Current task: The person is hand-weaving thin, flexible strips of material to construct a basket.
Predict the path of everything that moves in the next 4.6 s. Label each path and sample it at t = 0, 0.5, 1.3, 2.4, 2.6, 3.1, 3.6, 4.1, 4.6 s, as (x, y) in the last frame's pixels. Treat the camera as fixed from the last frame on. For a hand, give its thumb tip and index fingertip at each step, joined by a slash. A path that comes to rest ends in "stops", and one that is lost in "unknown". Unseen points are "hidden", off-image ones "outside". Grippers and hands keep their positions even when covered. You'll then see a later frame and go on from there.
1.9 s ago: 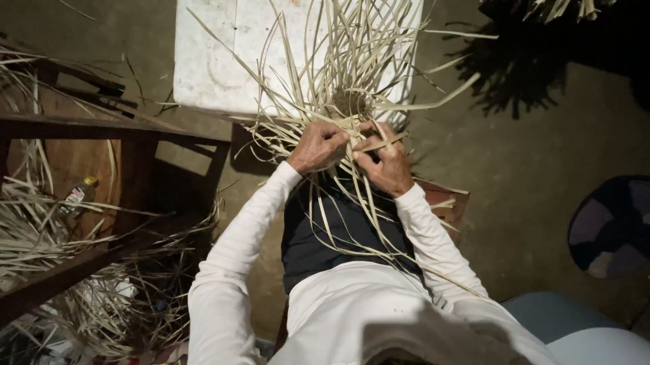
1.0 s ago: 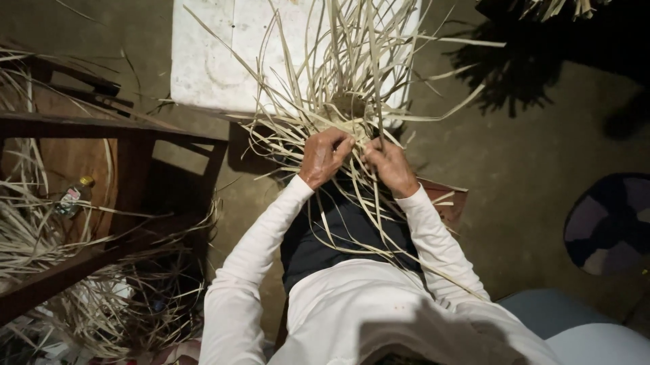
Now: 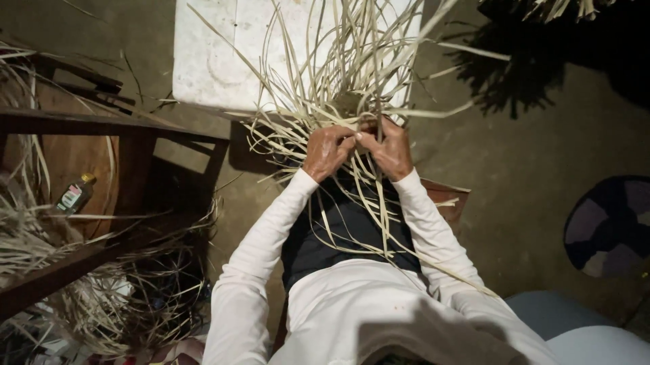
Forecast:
left hand: (353, 137)/(355, 135) (354, 139)/(356, 137) (361, 138)/(359, 138) (355, 138)/(352, 133) (355, 139)/(354, 131) (355, 142)/(356, 138) (362, 134)/(354, 139) (352, 129)/(344, 147) (359, 166)/(347, 174)
right hand: (354, 134)/(360, 127) (361, 136)/(366, 128) (368, 155)/(373, 155) (373, 161)/(365, 155) (368, 141)/(363, 132) (356, 134)/(355, 130) (370, 139)/(373, 137) (317, 198)/(315, 193) (355, 157)/(352, 151)

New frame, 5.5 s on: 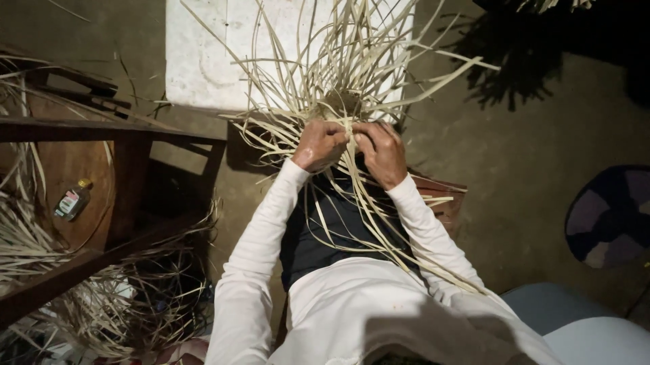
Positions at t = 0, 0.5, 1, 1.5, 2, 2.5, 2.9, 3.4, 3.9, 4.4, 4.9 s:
left hand: (345, 138)/(346, 143) (348, 138)/(346, 143) (346, 137)/(345, 137) (347, 137)/(346, 141) (353, 140)/(353, 142) (349, 134)/(350, 130) (349, 134)/(347, 134) (353, 134)/(346, 129) (352, 136)/(343, 136) stops
right hand: (359, 135)/(354, 127) (347, 135)/(348, 118) (353, 142)/(358, 145) (360, 154)/(364, 166) (360, 133)/(357, 145) (356, 128)/(359, 116) (351, 154)/(356, 144) (385, 149)/(363, 155) (357, 141)/(351, 123) (391, 167)/(389, 152) (375, 156)/(377, 142)

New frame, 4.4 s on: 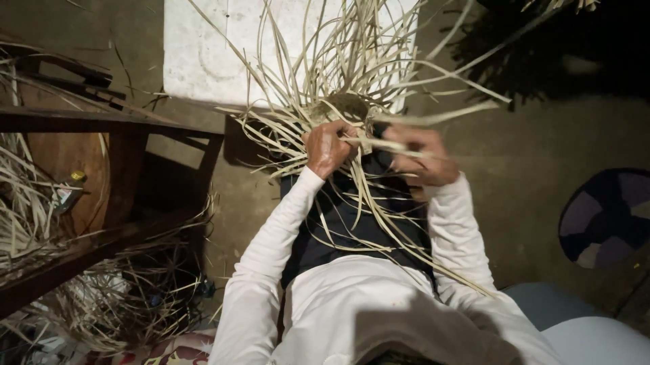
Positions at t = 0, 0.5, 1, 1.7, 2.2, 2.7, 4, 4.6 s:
right hand: (395, 167)/(393, 152) (379, 156)/(381, 141) (357, 129)/(357, 117) (360, 148)/(365, 139) (372, 143)/(373, 151) (366, 135)/(368, 144) (367, 146)/(363, 134) (363, 134)/(355, 126)

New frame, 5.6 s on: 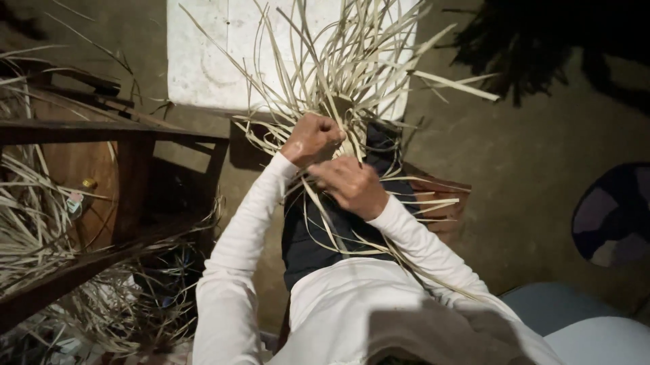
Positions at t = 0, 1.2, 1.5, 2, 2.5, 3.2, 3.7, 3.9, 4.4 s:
left hand: (339, 134)/(335, 142) (345, 135)/(344, 137) (343, 132)/(342, 137) (340, 136)/(342, 134) (338, 132)/(339, 115) (345, 136)/(336, 136) (337, 121)/(333, 126) (341, 123)/(336, 127) (339, 121)/(341, 124)
right hand: (318, 181)/(314, 170) (347, 118)/(342, 120) (351, 107)/(356, 108) outside/(320, 8) (375, 133)/(369, 120) (362, 154)/(370, 141) (471, 151)/(526, 122) (495, 144)/(512, 123) (379, 145)/(379, 126)

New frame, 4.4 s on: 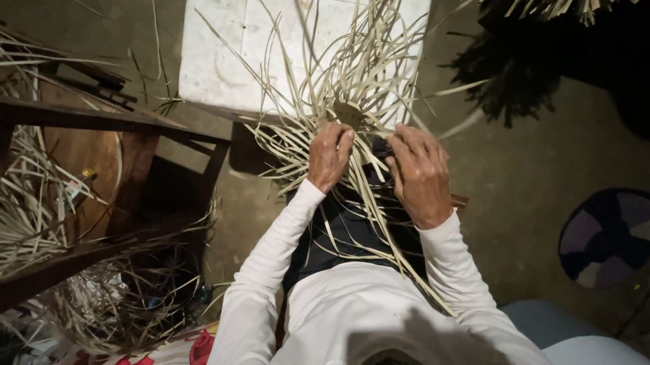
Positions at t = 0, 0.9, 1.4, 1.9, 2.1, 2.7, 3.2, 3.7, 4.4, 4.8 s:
left hand: (348, 129)/(349, 133) (355, 143)/(355, 137) (351, 138)/(355, 129) (335, 122)/(329, 135) (308, 108)/(299, 114) (337, 119)/(333, 118) (348, 123)/(347, 121) (357, 122)/(360, 126) (327, 54)/(330, 81) (355, 134)/(351, 126)
right hand: (389, 155)/(390, 137) (381, 160)/(380, 155) (379, 160)/(372, 152) (373, 164)/(368, 157) (374, 162)/(369, 158) (379, 153)/(374, 150) (384, 147)/(377, 147) (382, 148)/(377, 145) (384, 145)/(378, 142) (395, 140)/(394, 130)

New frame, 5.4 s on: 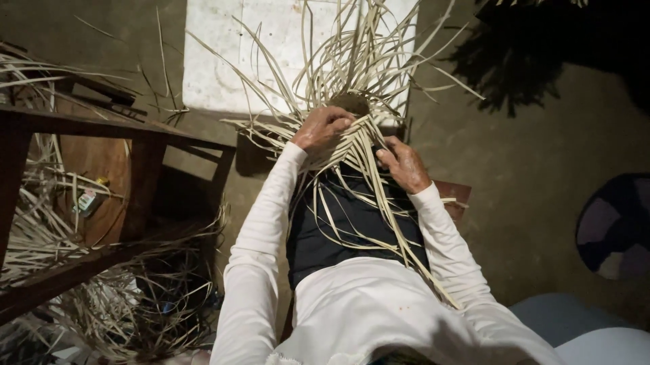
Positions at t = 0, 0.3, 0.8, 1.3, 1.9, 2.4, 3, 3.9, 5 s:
left hand: (350, 125)/(356, 122) (347, 137)/(363, 116) (292, 116)/(293, 101) (242, 97)/(243, 98) (340, 149)/(338, 149) (330, 143)/(333, 144) (343, 146)/(340, 148) (349, 146)/(346, 149) (341, 148)/(335, 148)
right hand: (381, 153)/(377, 145) (381, 154)/(376, 144) (382, 152)/(376, 150) (396, 149)/(401, 126) (355, 174)/(353, 157) (359, 171)/(359, 166) (358, 169)/(359, 164) (385, 107)/(374, 112) (350, 152)/(347, 144)

